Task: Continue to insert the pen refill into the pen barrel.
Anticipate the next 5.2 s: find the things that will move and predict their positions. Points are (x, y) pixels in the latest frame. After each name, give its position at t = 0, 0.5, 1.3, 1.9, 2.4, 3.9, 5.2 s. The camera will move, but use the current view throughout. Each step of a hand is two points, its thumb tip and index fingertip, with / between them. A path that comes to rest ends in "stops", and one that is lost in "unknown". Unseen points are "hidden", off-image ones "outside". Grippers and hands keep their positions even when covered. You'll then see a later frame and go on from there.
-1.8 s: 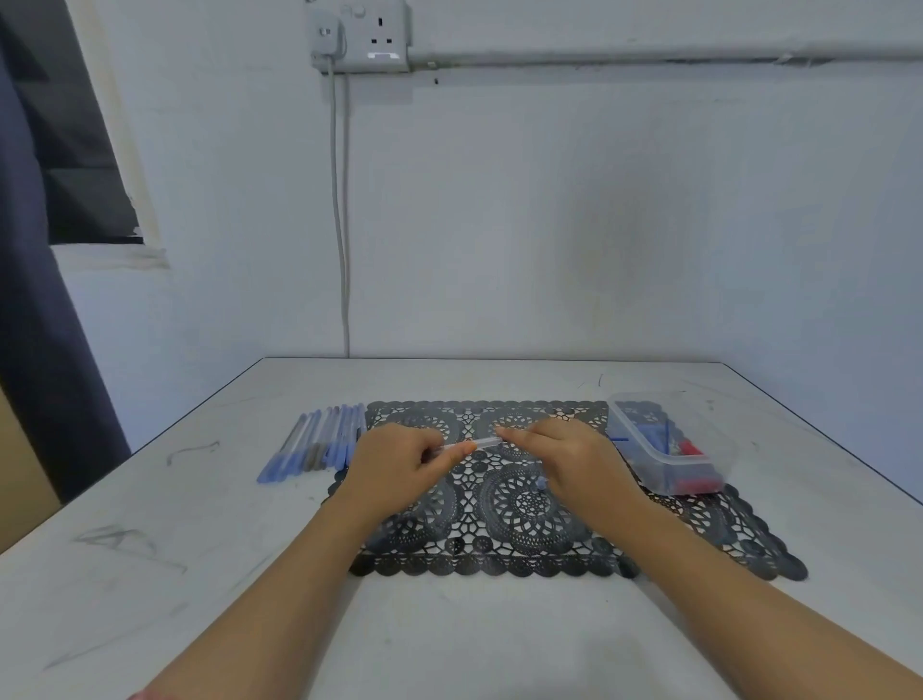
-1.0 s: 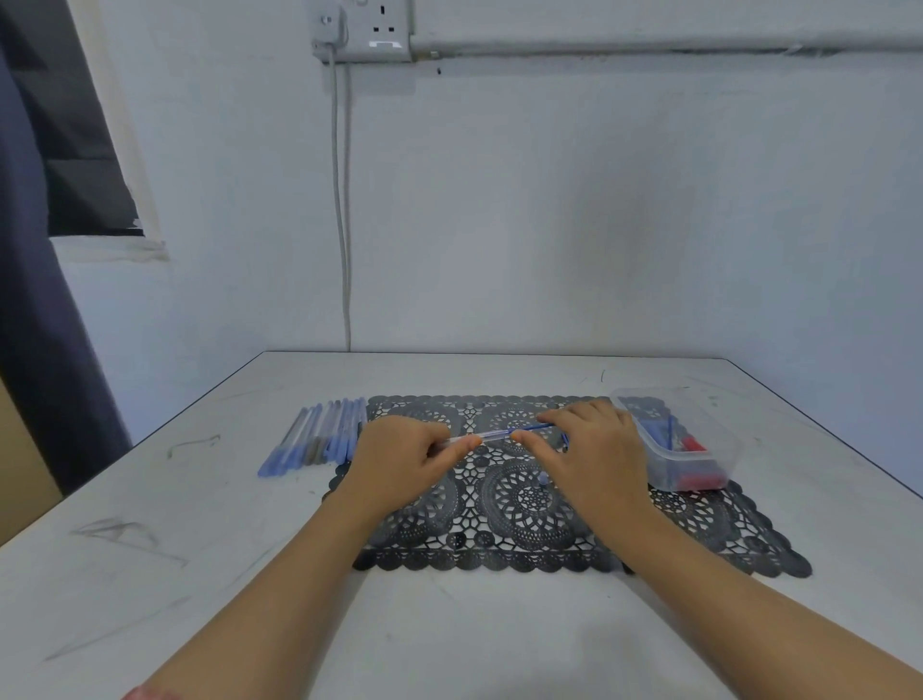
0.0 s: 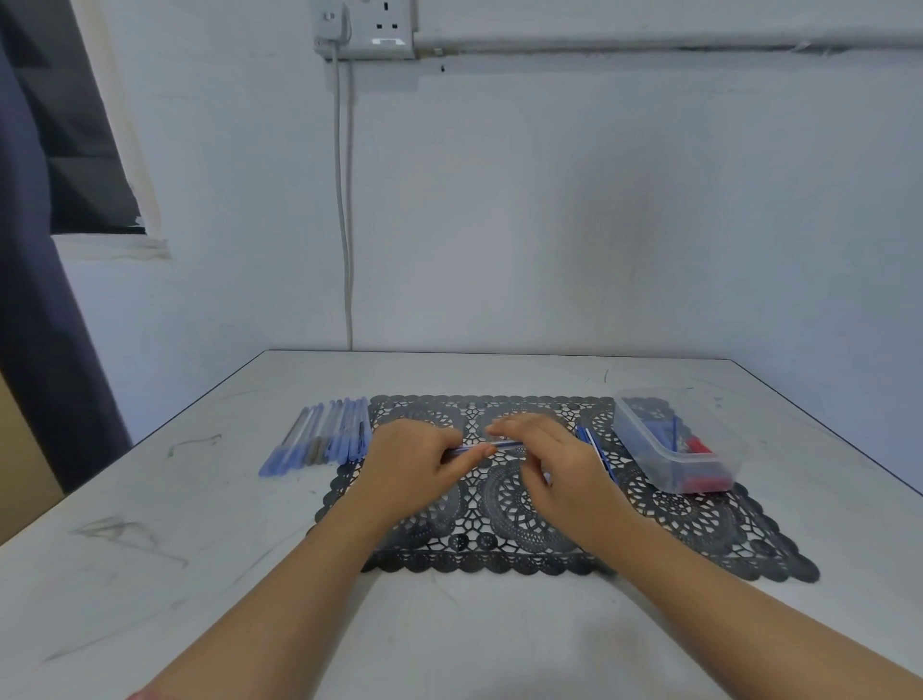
small pen tip cone: (547, 478) (547, 478) (536, 469) (521, 438) (520, 438) (524, 430) hidden
right hand: (534, 456)/(490, 421) (550, 441)/(513, 414) (528, 473)/(520, 468) (523, 440)/(515, 425) (522, 441)/(515, 425) (521, 430)/(514, 444) (521, 432)/(516, 443)

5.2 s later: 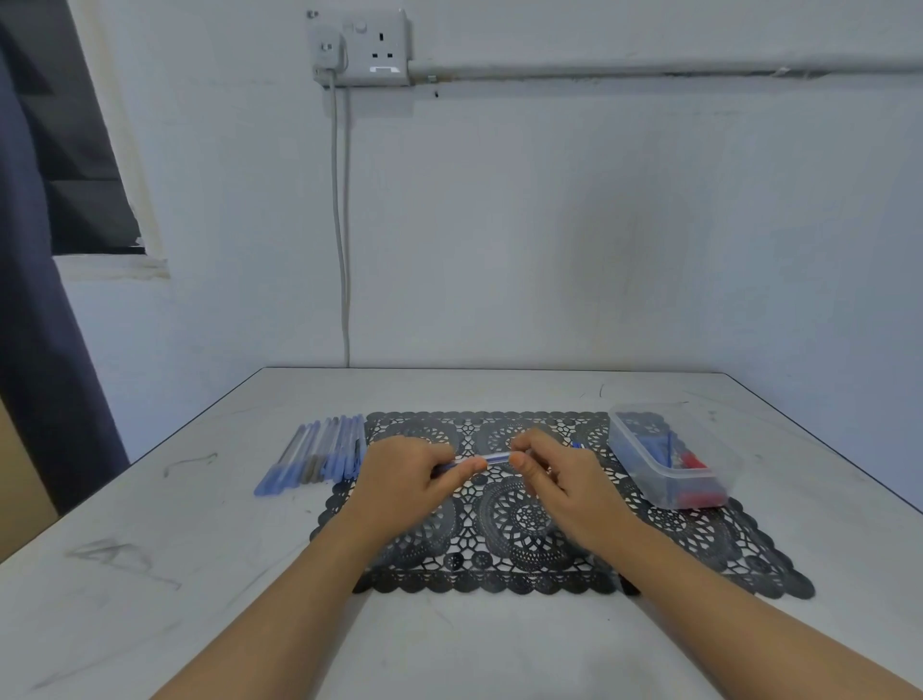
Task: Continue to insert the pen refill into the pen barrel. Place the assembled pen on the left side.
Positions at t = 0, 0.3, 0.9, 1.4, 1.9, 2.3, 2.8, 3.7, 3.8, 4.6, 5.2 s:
clear pen barrel with blue cap: (467, 460) (468, 462) (355, 383) (255, 453) (266, 454) (262, 462) stops
clear pen barrel with blue cap: hidden hidden (403, 485) (403, 485) (403, 485) (403, 485) (404, 490) (459, 435) (457, 445) (477, 459) (478, 455)
left hand: (484, 459)/(433, 484) (486, 459)/(431, 482) (349, 402)/(360, 396) (254, 466)/(253, 449) (266, 456)/(278, 469) (258, 458)/(256, 446) (262, 467)/(259, 457) (446, 452)/(444, 450) (449, 456)/(446, 449) (475, 446)/(449, 472) (474, 443)/(451, 470)
right hand: (514, 449)/(510, 460) (513, 448)/(519, 481) (477, 514)/(479, 454) (479, 523)/(473, 468) (477, 526)/(472, 471) (449, 485)/(470, 472) (405, 454)/(429, 434) (465, 420)/(471, 402) (476, 421)/(482, 416) (519, 458)/(514, 450) (526, 457)/(516, 443)

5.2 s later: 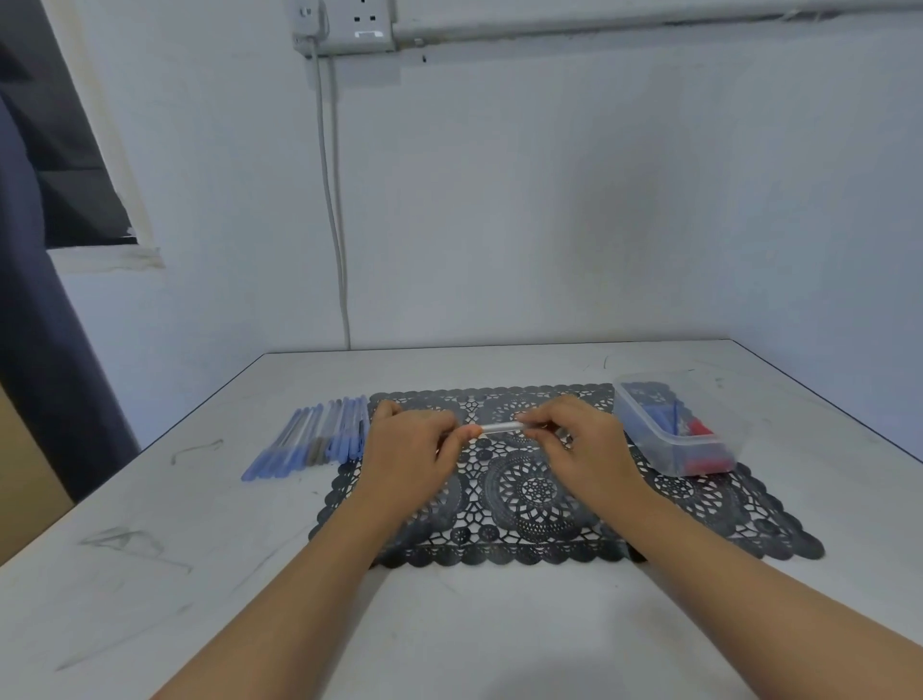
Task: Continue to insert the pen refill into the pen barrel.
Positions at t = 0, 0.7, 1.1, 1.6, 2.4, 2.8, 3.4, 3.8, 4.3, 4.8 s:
clear pen barrel with blue cap: (480, 430) (478, 429) (474, 425) (473, 428) (472, 432) (472, 431) (457, 415) stops
small pen tip cone: hidden hidden hidden hidden hidden hidden (545, 397) (544, 430) (534, 466) (531, 459)
left hand: (476, 418)/(454, 447) (475, 419)/(448, 442) (471, 416)/(446, 436) (473, 419)/(449, 437) (471, 420)/(446, 439) (472, 420)/(450, 440) (456, 408)/(434, 435) (449, 407)/(429, 436) stops
right hand: (529, 431)/(519, 416) (521, 429)/(510, 412) (530, 429)/(513, 411) (537, 434)/(513, 409) (528, 432)/(516, 425) (530, 425)/(514, 418) (579, 406)/(548, 379) (558, 441)/(546, 426) (543, 473)/(527, 459) (551, 443)/(532, 435)

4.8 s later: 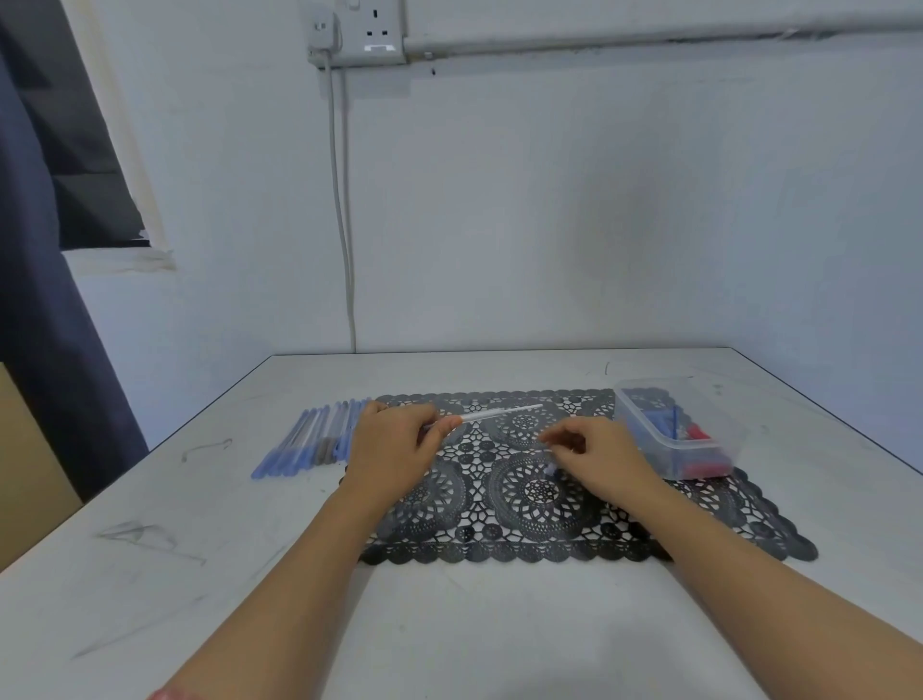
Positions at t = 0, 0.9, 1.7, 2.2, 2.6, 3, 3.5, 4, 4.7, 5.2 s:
clear pen barrel with blue cap: (459, 419) (475, 432) (457, 426) (455, 427) (455, 430) stops
white empty pen refill: (519, 408) (516, 428) (552, 414) (595, 460) (588, 470) (586, 472) (581, 462) (581, 462) (581, 462) hidden
blue pen refill: (675, 421) (675, 421) (675, 421) (675, 421) (675, 421) (675, 421) (675, 421) (658, 394) (632, 353) (534, 398)
left hand: (456, 412)/(434, 440) (472, 424)/(449, 447) (453, 418)/(433, 447) (451, 420)/(431, 448) (450, 422)/(426, 450) (447, 426)/(426, 455) stops
right hand: (553, 445)/(535, 437) (532, 442)/(513, 414) (610, 433)/(577, 415) (591, 441)/(575, 448) (585, 445)/(568, 455) (585, 441)/(565, 453) (691, 388)/(672, 378) (660, 416)/(670, 417) (637, 344)/(616, 339) (549, 410)/(533, 395)

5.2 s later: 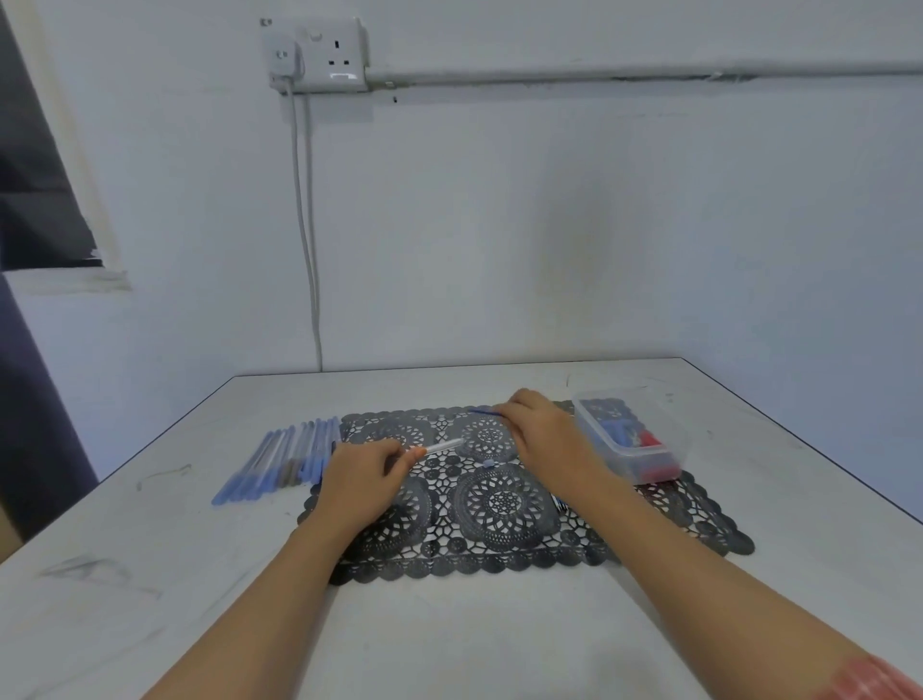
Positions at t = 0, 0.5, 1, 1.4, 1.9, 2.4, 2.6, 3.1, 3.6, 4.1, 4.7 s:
small pen tip cone: (490, 463) (490, 463) (490, 463) (490, 463) (490, 463) (490, 463) (490, 463) (490, 463) (488, 457) (478, 441) (478, 438)
blue pen refill: (495, 413) (476, 436) (472, 438) (484, 444) (479, 444) (467, 449) (467, 448) (461, 442) (458, 445) hidden hidden
left hand: (419, 443)/(396, 475) (418, 441)/(400, 470) (423, 441)/(403, 469) (430, 444)/(409, 472) (436, 446)/(415, 472) (443, 444)/(422, 472) (440, 443)/(421, 469) (431, 442)/(410, 468) (433, 441)/(410, 469) (437, 440)/(415, 467) (440, 441)/(419, 465)
right hand: (510, 424)/(495, 409) (512, 446)/(464, 404) (510, 447)/(463, 406) (495, 439)/(490, 431) (502, 456)/(492, 440) (500, 449)/(466, 419) (489, 444)/(468, 415) (517, 452)/(488, 446) (498, 454)/(487, 447) (485, 438)/(473, 426) (484, 439)/(477, 433)

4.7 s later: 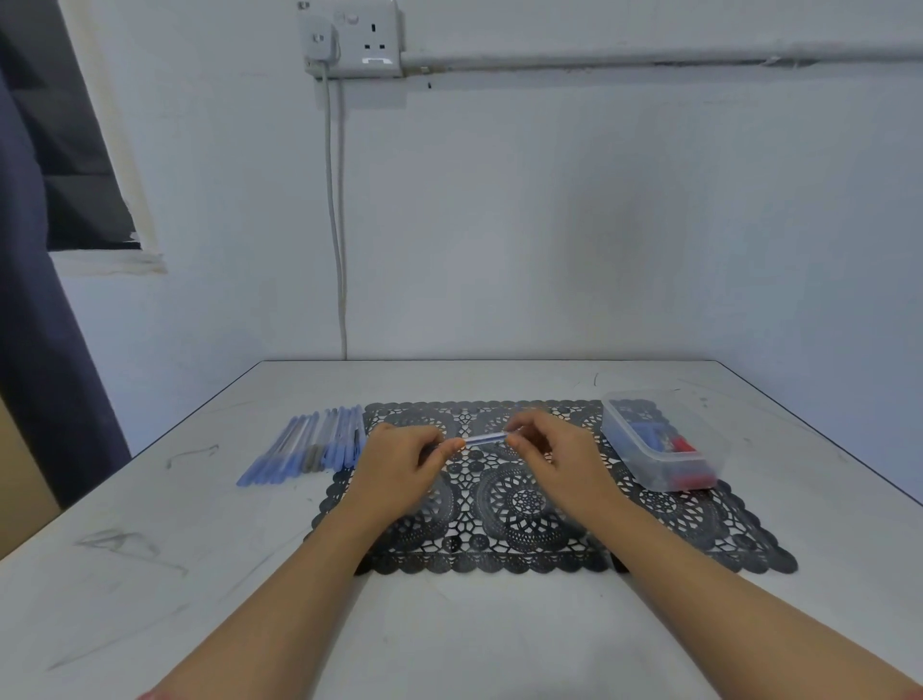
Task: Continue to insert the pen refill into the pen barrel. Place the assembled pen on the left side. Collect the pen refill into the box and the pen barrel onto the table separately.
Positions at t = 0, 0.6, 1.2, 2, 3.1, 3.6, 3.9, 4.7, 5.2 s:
clear pen barrel with blue cap: (464, 442) (471, 452) (468, 446) (297, 386) (263, 447) stops
left hand: (465, 435)/(442, 459) (473, 447)/(451, 470) (468, 439)/(447, 462) (287, 406)/(297, 394) (247, 458)/(242, 432) (266, 452)/(258, 426) (392, 420)/(395, 409) (573, 460)/(556, 446) (571, 449)/(559, 438)
right hand: (510, 435)/(503, 429) (510, 427)/(514, 444) (509, 426)/(522, 461) (463, 516)/(459, 455) (464, 517)/(455, 464) (517, 439)/(509, 428) (587, 447)/(580, 442) (580, 464)/(581, 460) (582, 463)/(583, 458)

